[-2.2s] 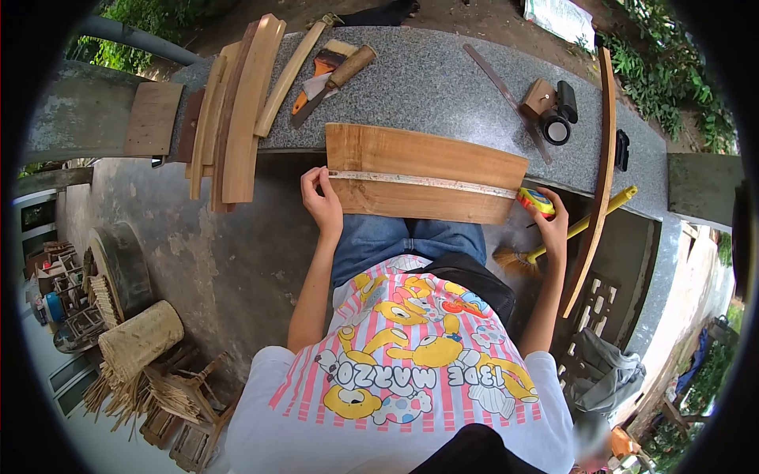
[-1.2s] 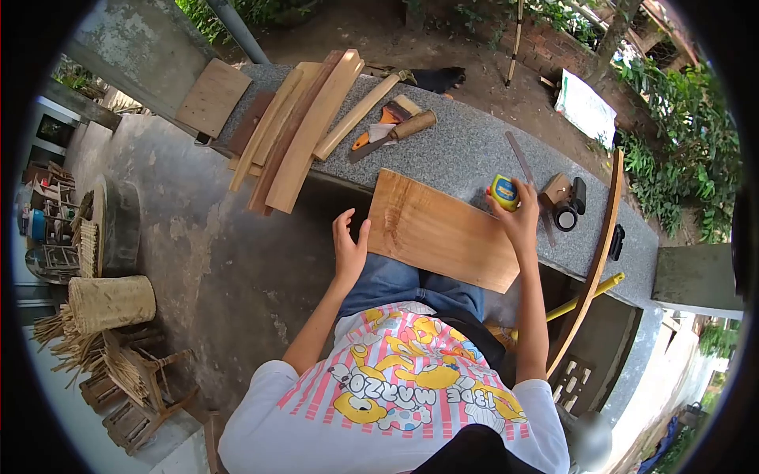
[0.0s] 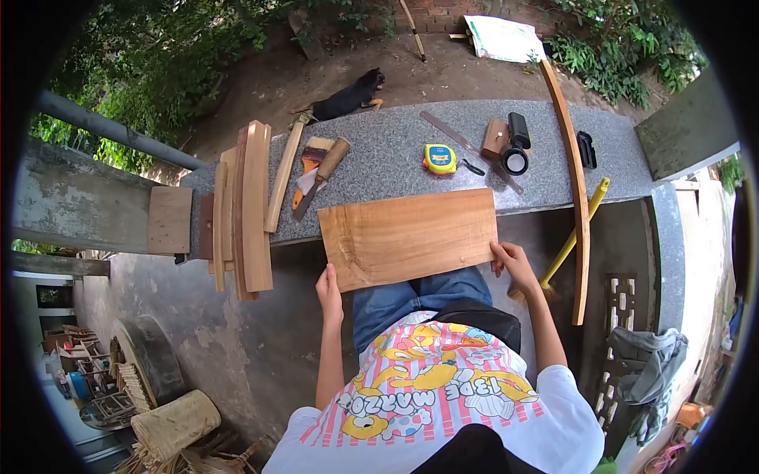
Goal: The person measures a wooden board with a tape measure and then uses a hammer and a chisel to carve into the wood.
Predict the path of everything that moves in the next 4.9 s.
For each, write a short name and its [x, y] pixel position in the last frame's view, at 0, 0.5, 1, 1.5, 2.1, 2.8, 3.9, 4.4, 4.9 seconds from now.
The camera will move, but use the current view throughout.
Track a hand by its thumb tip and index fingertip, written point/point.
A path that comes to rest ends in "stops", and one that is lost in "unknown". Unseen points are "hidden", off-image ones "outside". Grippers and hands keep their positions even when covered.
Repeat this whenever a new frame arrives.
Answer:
wide wooden board: [410, 237] [409, 224] [406, 216] stops
wooden-handled chisel: [323, 175] [323, 175] [323, 175] [323, 175] [323, 175] [320, 175] [402, 238] [394, 219] [385, 220]
left hand: [329, 265]/[342, 266] [321, 250]/[337, 262] [318, 243]/[337, 254] [317, 242]/[337, 252] [316, 240]/[316, 238] [343, 162]/[329, 148] [402, 261]/[379, 234] [384, 266]/[388, 257] [382, 264]/[389, 256]
right hand: [493, 243]/[493, 260] [493, 230]/[495, 249] [491, 223]/[489, 239] [491, 221]/[488, 236] [490, 222]/[488, 239] [516, 241]/[508, 245] [436, 248]/[438, 230] [412, 214]/[418, 207] [392, 222]/[399, 210]

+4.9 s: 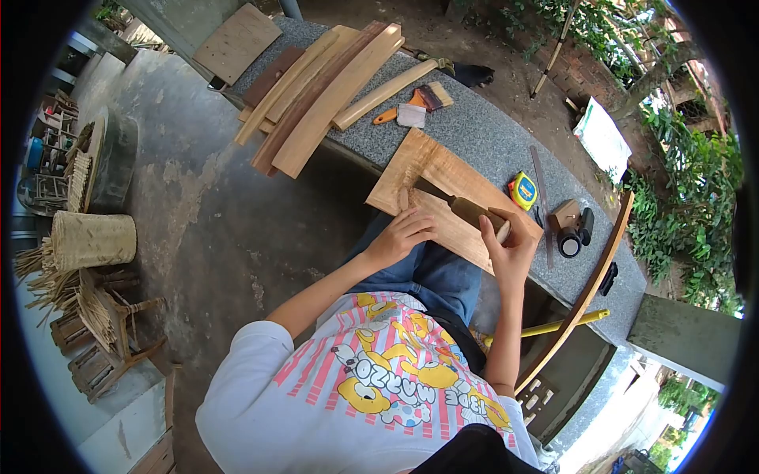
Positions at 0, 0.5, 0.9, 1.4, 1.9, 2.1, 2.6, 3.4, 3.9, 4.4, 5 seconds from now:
claw hammer: [387, 91] [387, 91] [387, 91] [387, 91] [387, 91] [387, 91] [387, 91] [438, 61] [606, 253] [563, 307] [517, 280]
left hand: [421, 238]/[434, 236] [470, 226]/[471, 191] [488, 225]/[482, 215] [494, 227]/[485, 218] [482, 228]/[485, 213] [481, 221]/[478, 210] [478, 220]/[474, 210] [485, 223]/[472, 213] [490, 219]/[481, 208] [478, 226]/[478, 211] [471, 219]/[470, 205]
right hand: [483, 220]/[491, 213] [481, 215]/[493, 211] [479, 227]/[506, 213] [534, 273]/[532, 281] [568, 318]/[562, 323] [557, 281]/[555, 288] [470, 113]/[457, 118] [434, 43]/[427, 56] [570, 261]/[573, 253] [528, 293]/[523, 302] [494, 291]/[498, 300]

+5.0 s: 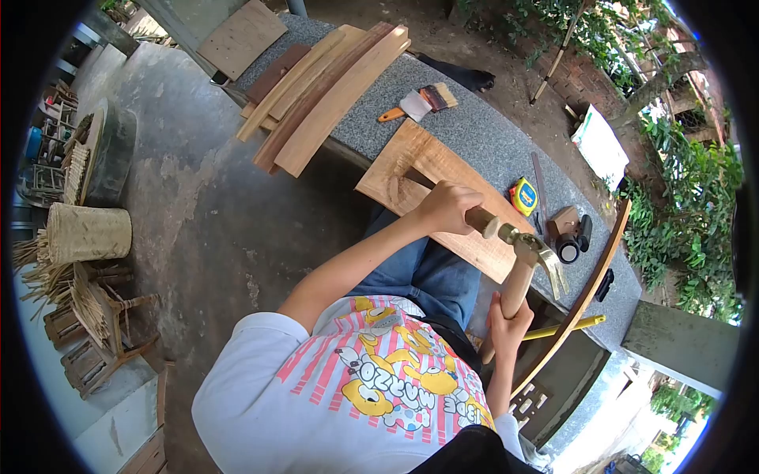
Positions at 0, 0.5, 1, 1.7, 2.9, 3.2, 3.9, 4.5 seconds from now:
wooden-handled chisel: [457, 205] [451, 199] [448, 189] [446, 193] [445, 187] [442, 185] [438, 182] [447, 199]
claw hammer: [517, 284] [511, 277] [526, 270] [518, 267] [529, 273] [548, 287] [534, 277] [526, 295]
left hand: [473, 223]/[473, 208] [468, 216]/[468, 201] [469, 198]/[459, 186] [459, 182]/[434, 182] [453, 175]/[436, 168] [450, 170]/[434, 166] [446, 165]/[430, 163] [454, 182]/[433, 161]
right hand: [494, 294]/[498, 304] [494, 293]/[499, 294] [503, 283]/[510, 284] [497, 277]/[500, 285] [499, 269]/[500, 277] [514, 272]/[513, 279] [507, 283]/[511, 288] [503, 303]/[506, 314]

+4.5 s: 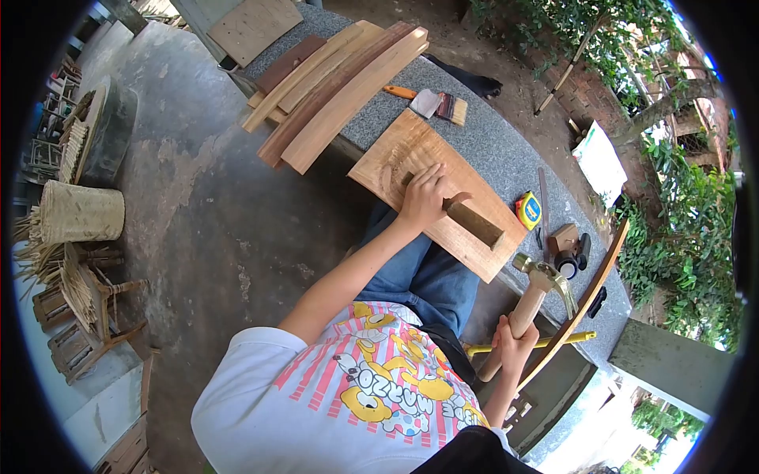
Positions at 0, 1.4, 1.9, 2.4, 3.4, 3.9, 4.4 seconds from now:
wide wooden board: [439, 193] [445, 198] [420, 217] [407, 208] [476, 189] stops
wooden-handled chisel: [455, 210] [354, 160] [298, 206] [271, 242] [447, 268] [442, 309] [444, 287]
claw hammer: [525, 310] [507, 320] [507, 322] [499, 321] [506, 323] [518, 326] [512, 329]
left hand: [464, 193]/[444, 170] [371, 164]/[361, 182] [327, 202]/[333, 220] [301, 223]/[316, 237] [454, 278]/[447, 281] [445, 310]/[455, 305] [453, 291]/[470, 279]
right hand: [503, 317]/[505, 328] [498, 327]/[504, 332] [497, 331]/[503, 334] [492, 328]/[499, 331] [497, 331]/[502, 334] [496, 332]/[499, 336] [473, 353]/[490, 339]

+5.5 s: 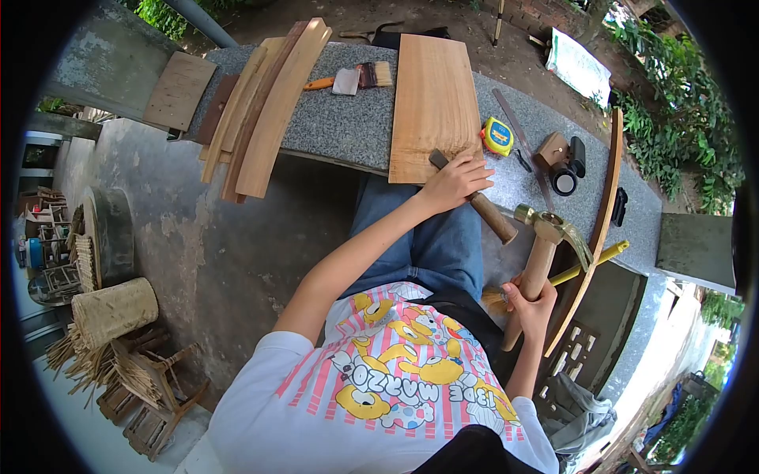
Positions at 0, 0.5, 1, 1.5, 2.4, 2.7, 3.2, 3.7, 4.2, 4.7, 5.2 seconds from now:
wooden-handled chisel: [474, 198] [476, 227] [463, 218] [485, 209] [471, 217] [471, 218] [471, 219] [471, 208] [470, 209] [469, 210] [432, 243]
claw hammer: [536, 268] [531, 268] [532, 268] [532, 268] [539, 272] [538, 270] [535, 269] [525, 296] [534, 317] [542, 335] [532, 272]
left hand: [475, 192]/[489, 182] [470, 214]/[477, 206] [477, 225]/[463, 210] [478, 219]/[492, 200] [489, 222]/[467, 210] [486, 211]/[468, 210] [486, 211]/[467, 212] [486, 203]/[472, 204] [482, 202]/[468, 202] [480, 204]/[470, 203] [457, 223]/[440, 228]
right hand: [503, 285]/[515, 285] [501, 280]/[516, 287] [504, 280]/[517, 288] [505, 279]/[516, 286] [511, 281]/[521, 286] [511, 279]/[519, 286] [511, 277]/[516, 287] [505, 302]/[511, 298] [510, 301]/[520, 303] [510, 302]/[518, 305] [524, 280]/[534, 277]

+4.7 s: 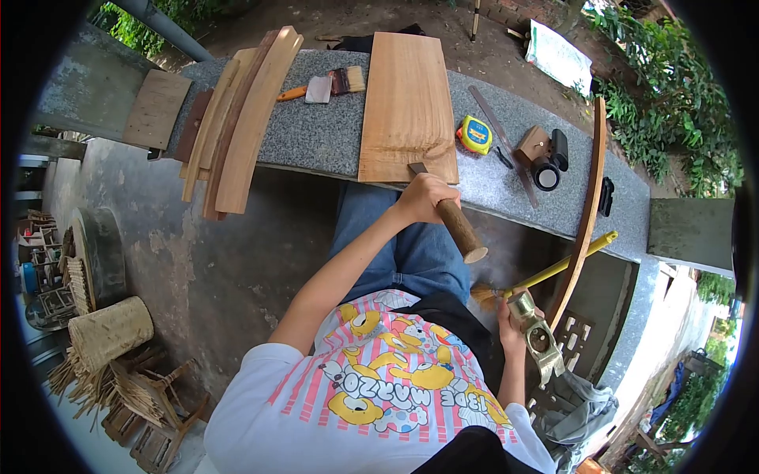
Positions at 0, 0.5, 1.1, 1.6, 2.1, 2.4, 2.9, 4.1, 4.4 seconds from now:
wide wooden board: [408, 107] [408, 107] [413, 107] [415, 121] stops
wooden-handled chisel: [448, 213] [411, 250] [367, 178] [375, 206] [441, 164] [443, 170] [430, 164] [424, 127] [421, 117]
claw hammer: [531, 334] [518, 270] [508, 235] [509, 234] [515, 255] [487, 269] [479, 266] [468, 200] [469, 189]
left hand: [460, 206]/[449, 206] [436, 228]/[418, 234] [364, 177]/[375, 148] [371, 202]/[387, 175] [452, 183]/[454, 165] [458, 184]/[457, 172] [459, 177]/[443, 167] [446, 133]/[437, 130] [443, 120]/[433, 117]
right hand: [497, 303]/[505, 305] [510, 279]/[520, 275] [504, 233]/[515, 235] [504, 236]/[514, 237] [504, 271]/[510, 267] [484, 286]/[492, 274] [474, 276]/[483, 265] [458, 212]/[469, 211] [458, 194]/[467, 192]

